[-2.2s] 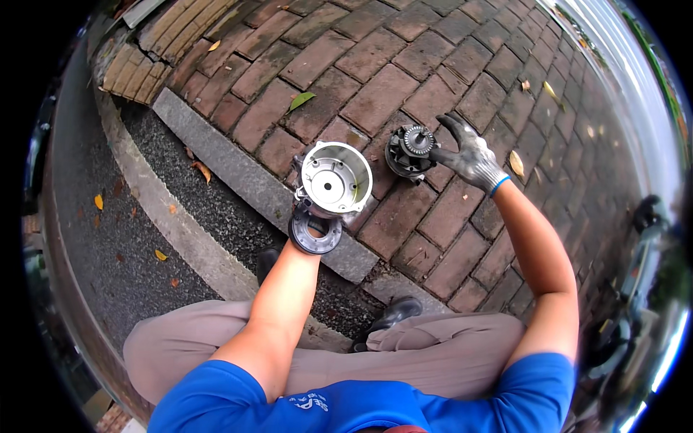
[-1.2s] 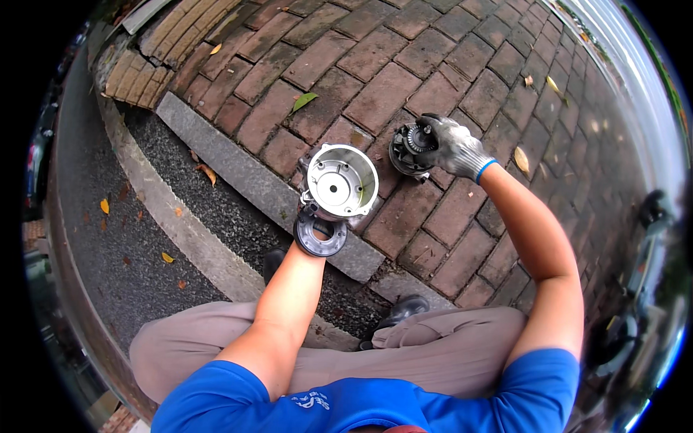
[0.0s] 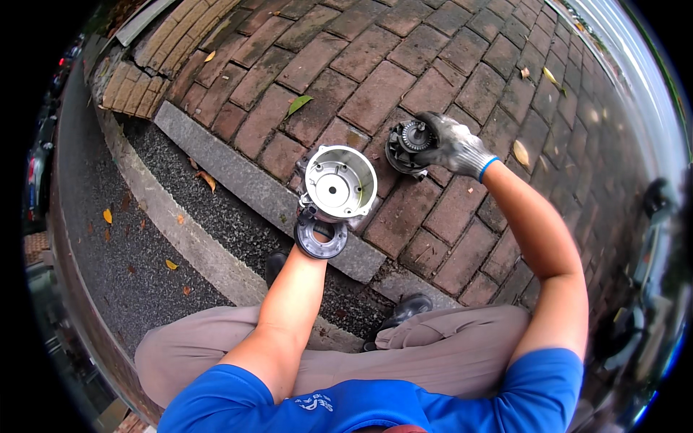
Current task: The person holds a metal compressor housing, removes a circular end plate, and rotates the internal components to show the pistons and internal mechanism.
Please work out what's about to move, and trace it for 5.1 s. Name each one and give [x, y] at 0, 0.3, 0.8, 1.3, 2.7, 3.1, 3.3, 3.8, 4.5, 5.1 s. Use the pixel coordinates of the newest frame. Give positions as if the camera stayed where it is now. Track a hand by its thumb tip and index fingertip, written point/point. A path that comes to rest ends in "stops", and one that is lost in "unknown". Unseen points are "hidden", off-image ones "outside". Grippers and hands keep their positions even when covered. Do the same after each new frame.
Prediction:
silver compressor housing: [339, 185] [339, 185] [340, 186] [339, 185] [339, 185] [345, 185] [351, 179] [357, 169] [353, 158] [350, 162]
black clutch coil ring: [321, 234] [321, 235] [321, 234] [321, 234] [319, 235] [325, 235] [332, 229] [338, 220] [335, 209] [330, 214]
thin thrust bearing ring: [416, 135] [416, 136] [414, 136] [414, 136] [415, 136] [416, 136] [416, 136] [413, 135] [412, 138] [441, 101]
left hand: [328, 174]/[350, 155] [313, 165]/[344, 152] [324, 173]/[349, 152] [305, 163]/[344, 146] [324, 174]/[349, 155] [323, 171]/[353, 152] [322, 158]/[358, 140] [379, 171]/[374, 142] [341, 145]/[367, 132] [322, 141]/[353, 128]
right hand: [417, 158]/[422, 113] [422, 157]/[427, 113] [416, 158]/[420, 117] [414, 156]/[419, 117] [436, 156]/[426, 107] [426, 158]/[417, 118] [422, 157]/[417, 118] [415, 154]/[416, 121] [416, 149]/[417, 117] [448, 96]/[444, 84]

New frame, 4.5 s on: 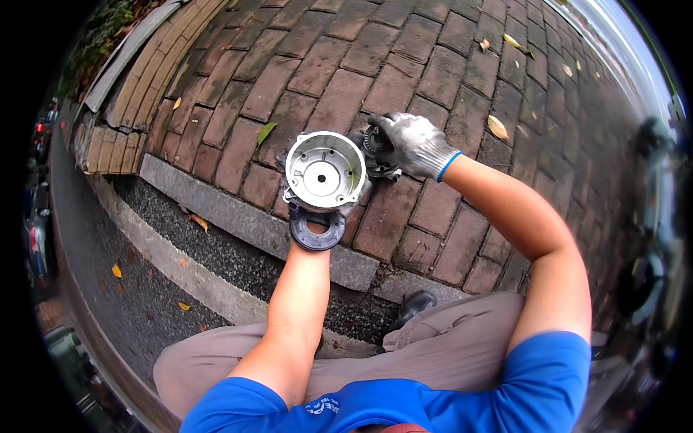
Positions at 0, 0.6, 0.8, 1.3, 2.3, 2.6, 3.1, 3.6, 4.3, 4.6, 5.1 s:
silver compressor housing: [325, 173] [321, 178] [321, 180] [320, 181] [316, 187] [313, 189] stops
black clutch coil ring: [317, 226] [313, 232] [313, 234] [312, 236] [308, 241] [306, 242] stops
thin thrust bearing ring: [376, 141] [392, 98] [388, 109] [377, 138] stops
left hand: [309, 164]/[333, 145] [290, 164]/[316, 145] [291, 166]/[318, 147] [310, 178]/[329, 149] [288, 183]/[315, 157] [281, 174]/[302, 156] [294, 182]/[312, 156] [277, 178]/[301, 160] stops
right hand: [382, 151]/[378, 119] [399, 92]/[393, 80] [395, 104]/[385, 94] [396, 153]/[381, 142] [381, 156]/[394, 119] [380, 156]/[391, 118] [380, 161]/[390, 118] [381, 154]/[389, 119] [380, 149]/[391, 119] [390, 159]/[393, 115] [393, 162]/[399, 117]

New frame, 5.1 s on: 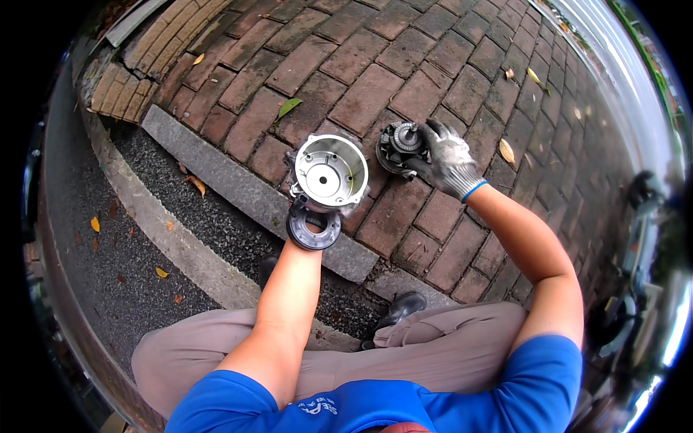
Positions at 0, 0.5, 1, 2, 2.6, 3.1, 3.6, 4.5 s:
silver compressor housing: [330, 173] [331, 172] [335, 166] [358, 113] [405, 120] [416, 125] [411, 130] [407, 137]
black clutch coil ring: [313, 225] [314, 224] [314, 223] [366, 139] [469, 110] [475, 121] [464, 127] [459, 137]
left hand: [299, 155]/[327, 142] [297, 157]/[325, 143] [319, 168]/[342, 162] [296, 132]/[345, 112] [374, 104]/[380, 90] [402, 111]/[394, 97] [396, 118]/[388, 104] [392, 132]/[384, 112]
right hand: [413, 162]/[426, 122] [388, 208]/[391, 187] [348, 233]/[339, 218] [373, 190]/[380, 150] [496, 123]/[472, 114] [497, 131]/[467, 117] [482, 139]/[458, 127] [475, 151]/[455, 140]

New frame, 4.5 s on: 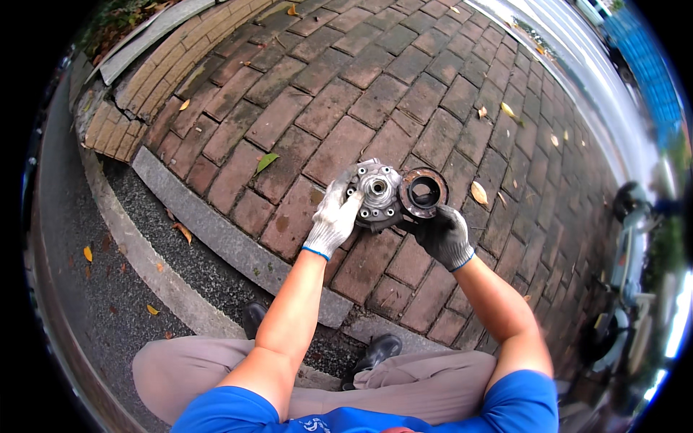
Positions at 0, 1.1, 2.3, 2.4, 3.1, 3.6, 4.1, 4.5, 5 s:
silver compressor housing: [375, 194] [373, 195] [371, 190] [369, 195] [351, 186] [345, 181] [355, 186] stops
black clutch coil ring: [423, 193] [419, 193] [415, 173] [411, 176] [392, 167] [392, 171] [390, 171] stops
left hand: [360, 191]/[353, 170] [361, 193]/[354, 173] [365, 196]/[358, 165] [367, 198]/[360, 167] [356, 183]/[350, 154] [348, 169]/[340, 153] [360, 170]/[350, 159] [363, 175]/[350, 161] [362, 177]/[351, 164]
right hand: [439, 205]/[419, 195] [435, 204]/[416, 196] [418, 177]/[417, 191] [414, 173]/[415, 187] [400, 167]/[390, 172] [407, 184]/[398, 173] [401, 185]/[394, 175] stops

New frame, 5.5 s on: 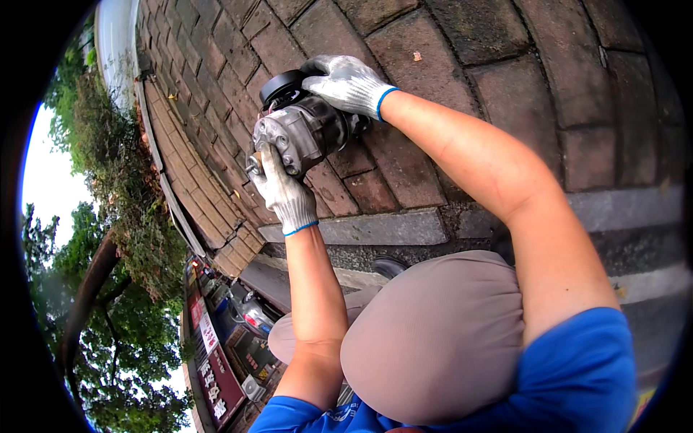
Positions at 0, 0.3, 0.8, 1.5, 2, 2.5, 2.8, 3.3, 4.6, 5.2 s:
silver compressor housing: [288, 139] [288, 139] [287, 139] [288, 140] [290, 140] [290, 139] [290, 140] [290, 140] [254, 229] [210, 249]
black clutch coil ring: [285, 90] [283, 90] [284, 88] [284, 89] [285, 90] [286, 89] [285, 90] [286, 91] [209, 203] [184, 234]
dark cylinder block with pistons: [330, 123] [330, 123] [330, 123] [330, 123] [330, 123] [330, 123] [330, 123] [325, 131] [248, 204] [175, 256]
left hand: [262, 146]/[262, 142] [269, 151]/[263, 145] [264, 149]/[261, 142] [273, 151]/[259, 142] [257, 138]/[257, 129] [254, 140]/[258, 131] [254, 139]/[260, 131] [256, 138]/[262, 130] [247, 214]/[232, 175] [210, 224]/[189, 206]
right hand: [306, 82]/[307, 68] [304, 83]/[308, 69] [306, 82]/[307, 68] [309, 83]/[309, 68] [325, 91]/[332, 82] [328, 99]/[334, 84] [330, 103]/[333, 86] [333, 147]/[312, 92] [277, 274]/[171, 183] [205, 320]/[126, 234]

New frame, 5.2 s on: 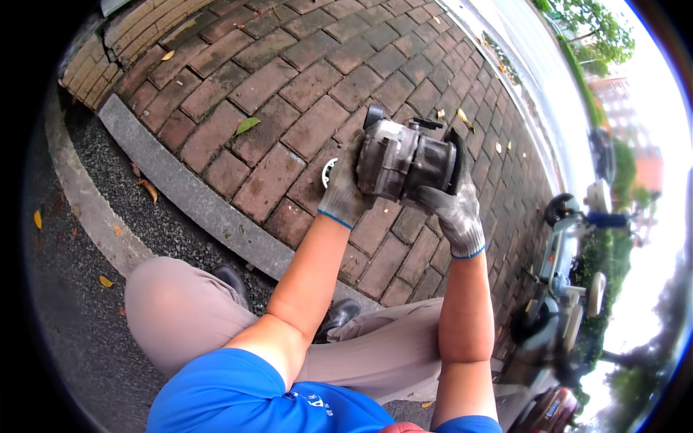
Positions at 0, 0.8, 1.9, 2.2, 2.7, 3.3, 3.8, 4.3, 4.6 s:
silver compressor housing: [386, 159] [369, 158] [401, 155] [364, 160] [339, 166] [385, 190] [369, 159] [374, 150] [367, 152]
black clutch coil ring: [375, 116] [363, 114] [405, 107] [372, 113] [358, 123] [396, 148] [360, 127] [359, 114] [348, 112]
dark cylinder block with pistons: [431, 167] [414, 162] [443, 175] [399, 175] [371, 184] [415, 213] [405, 166] [413, 153] [407, 157]
left hand: [356, 131]/[385, 127] [338, 132]/[371, 124] [369, 116]/[413, 120] [387, 147]/[392, 132] [325, 150]/[361, 137] [374, 155]/[406, 161] [354, 136]/[378, 131] [349, 128]/[373, 120] [341, 127]/[359, 120]
right hand: [418, 190]/[451, 136] [395, 192]/[438, 126] [414, 217]/[480, 143] [522, 160]/[512, 142] [520, 148]/[499, 137] [486, 149]/[488, 145] [547, 183]/[539, 168] [474, 148]/[481, 145] [510, 153]/[515, 148]

